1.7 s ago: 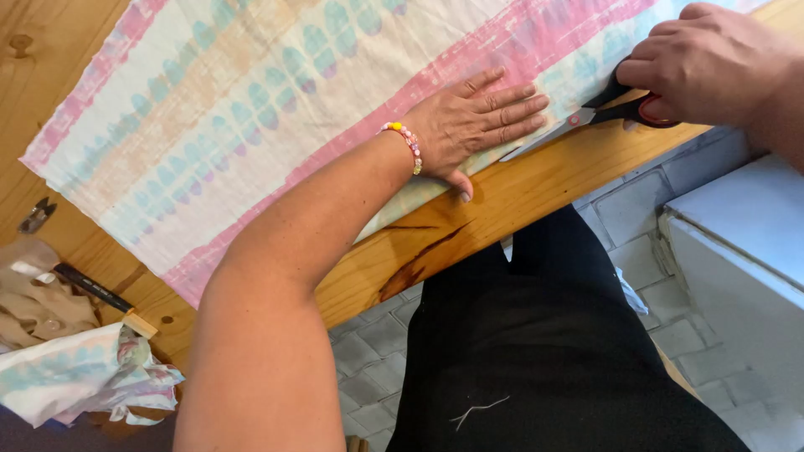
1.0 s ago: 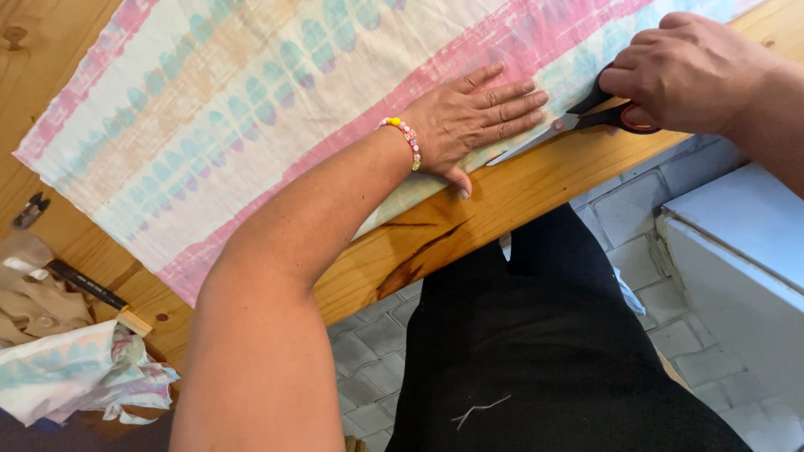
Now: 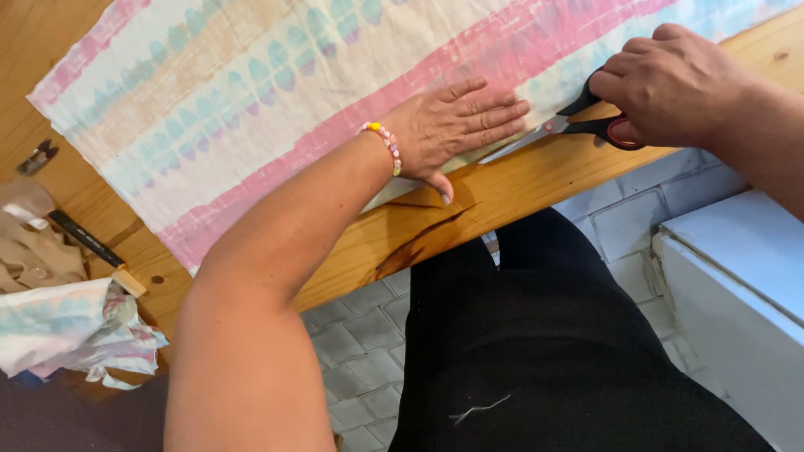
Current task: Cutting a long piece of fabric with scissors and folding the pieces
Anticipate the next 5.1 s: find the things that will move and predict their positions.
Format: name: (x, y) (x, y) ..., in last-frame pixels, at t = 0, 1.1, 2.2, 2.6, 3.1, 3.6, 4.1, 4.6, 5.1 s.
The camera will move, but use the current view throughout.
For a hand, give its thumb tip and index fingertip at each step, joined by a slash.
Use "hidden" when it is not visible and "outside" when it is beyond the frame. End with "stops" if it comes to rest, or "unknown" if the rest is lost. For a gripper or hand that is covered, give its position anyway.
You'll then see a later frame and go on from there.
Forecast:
scissors with black and red handles: (557, 126) (551, 134) (526, 144) (517, 149) (508, 153) (505, 155) (494, 159) (491, 163) (485, 166)
left hand: (451, 219)/(521, 123) (441, 222)/(499, 135) (436, 224)/(497, 134) (435, 224)/(497, 135) (434, 224)/(496, 134) (424, 227)/(486, 138) (384, 241)/(437, 162) stops
right hand: (625, 125)/(626, 94) (599, 144)/(612, 112) (582, 143)/(591, 125) (571, 156)/(575, 126) (562, 159)/(564, 131) (558, 158)/(557, 131) (541, 168)/(551, 139) (534, 175)/(548, 144) (535, 170)/(541, 148)

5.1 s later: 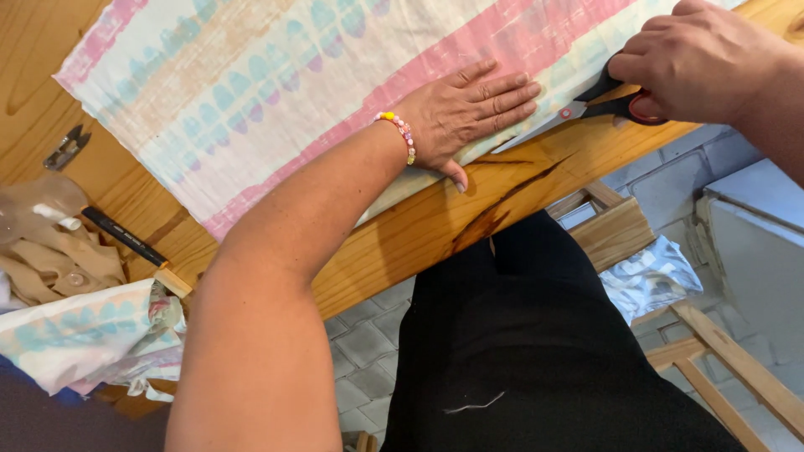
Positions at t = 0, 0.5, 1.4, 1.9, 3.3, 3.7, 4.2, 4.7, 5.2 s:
scissors with black and red handles: (573, 112) (560, 118) (538, 131) (536, 133) (503, 148) (503, 147) (497, 152) (496, 157) (480, 164)
left hand: (473, 203)/(533, 105) (470, 202)/(532, 105) (448, 221)/(504, 120) (429, 224)/(479, 131) (425, 225)/(478, 137) (420, 224)/(480, 135) (383, 249)/(439, 165) stops
right hand: (638, 107)/(648, 80) (621, 112)/(631, 89) (599, 135)/(598, 100) (594, 135)/(602, 105) (560, 146)/(561, 119) (560, 145)/(559, 117) (550, 166)/(551, 131) (549, 165)/(550, 137) (532, 173)/(533, 144)

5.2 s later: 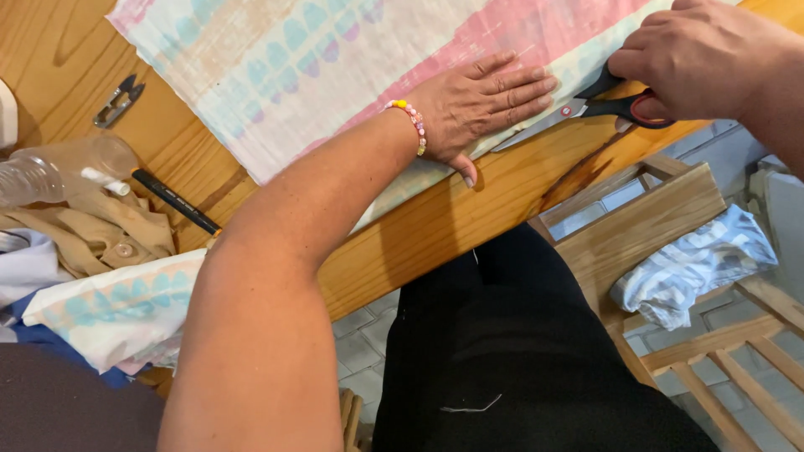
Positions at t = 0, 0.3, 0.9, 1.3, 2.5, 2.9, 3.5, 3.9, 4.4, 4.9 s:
scissors with black and red handles: (574, 108) (578, 109) (561, 120) (551, 123) (528, 134) (523, 136) (508, 146) (503, 149) (495, 152) (492, 152)
left hand: (482, 196)/(548, 101) (480, 198)/(550, 102) (478, 200)/(549, 101) (474, 201)/(547, 100) (417, 232)/(476, 140) (417, 236)/(475, 138) (414, 236)/(473, 140) (413, 237)/(473, 141) (374, 256)/(422, 165) (373, 253)/(421, 168)
right hand: (641, 113)/(646, 78) (642, 103)/(654, 79) (621, 117)/(633, 92) (609, 120)/(624, 98) (584, 138)/(593, 105) (581, 135)/(587, 111) (566, 152)/(566, 118) (560, 149)/(563, 126) (550, 161)/(552, 123) (547, 147)/(551, 124)

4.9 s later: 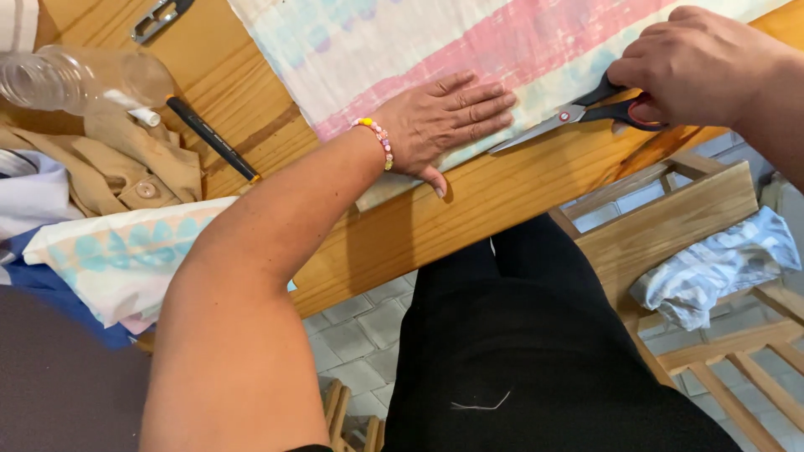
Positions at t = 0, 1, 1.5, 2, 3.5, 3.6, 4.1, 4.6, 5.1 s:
scissors with black and red handles: (572, 114) (544, 126) (533, 132) (539, 135) (517, 143) (517, 143) (505, 148) (494, 153) (484, 158)
left hand: (448, 207)/(510, 117) (442, 209)/(507, 118) (443, 214)/(509, 119) (445, 213)/(506, 121) (397, 229)/(455, 140) (397, 230)/(455, 141) stops
right hand: (637, 110)/(647, 85) (600, 119)/(612, 98) (595, 131)/(593, 102) (591, 137)/(603, 117) (570, 147)/(582, 121) (571, 146)/(582, 122) (555, 146)/(570, 130) (547, 161)/(552, 135) (540, 162)/(541, 139)

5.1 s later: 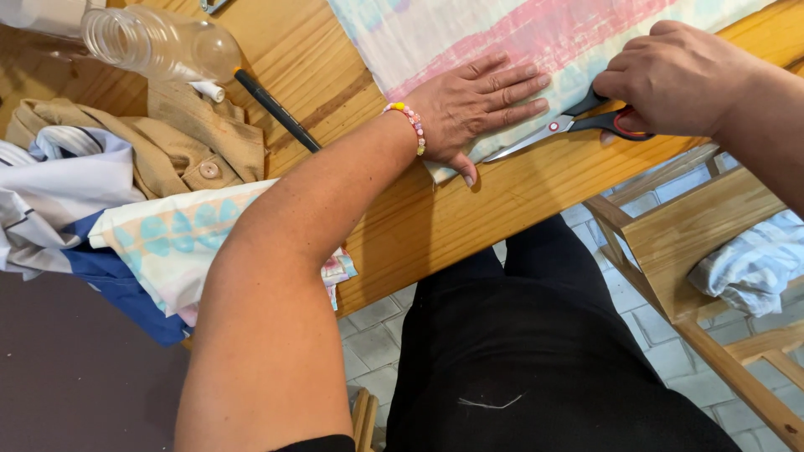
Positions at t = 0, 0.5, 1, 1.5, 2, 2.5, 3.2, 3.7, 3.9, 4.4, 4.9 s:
scissors with black and red handles: (562, 124) (561, 127) (551, 129) (540, 133) (529, 140) (519, 146) (508, 155) (500, 156) (496, 159) (489, 161) (482, 167)
left hand: (477, 199)/(543, 104) (449, 210)/(516, 117) (435, 215)/(500, 125) (433, 216)/(498, 125) (432, 217)/(498, 126) (429, 219)/(498, 125) (421, 220)/(498, 124) (416, 219)/(499, 124) stops
right hand: (627, 123)/(630, 98) (623, 134)/(624, 98) (614, 130)/(620, 104) (599, 128)/(607, 108) (591, 140)/(593, 115) (578, 145)/(581, 121) (563, 160)/(561, 127) (555, 160)/(554, 129) (548, 162)/(546, 133) (541, 163)/(537, 136) (531, 169)/(532, 143)

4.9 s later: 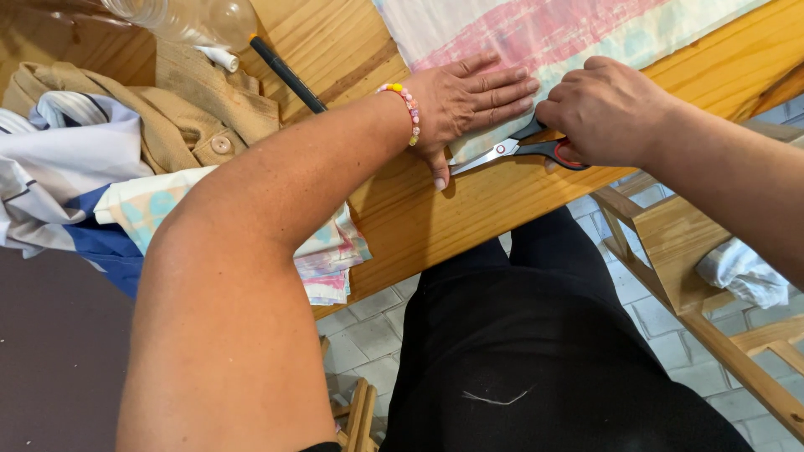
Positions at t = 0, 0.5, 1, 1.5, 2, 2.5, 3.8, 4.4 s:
scissors with black and red handles: (507, 148) (508, 151) (499, 172) (722, 163) outside outside outside outside
left hand: (438, 199)/(529, 102) (440, 200)/(530, 103) (443, 198)/(529, 103) (486, 192)/(553, 90) outside outside outside outside
right hand: (559, 151)/(561, 124) (564, 128)/(568, 131) (544, 164)/(555, 155) (764, 199)/(776, 182) outside outside outside outside

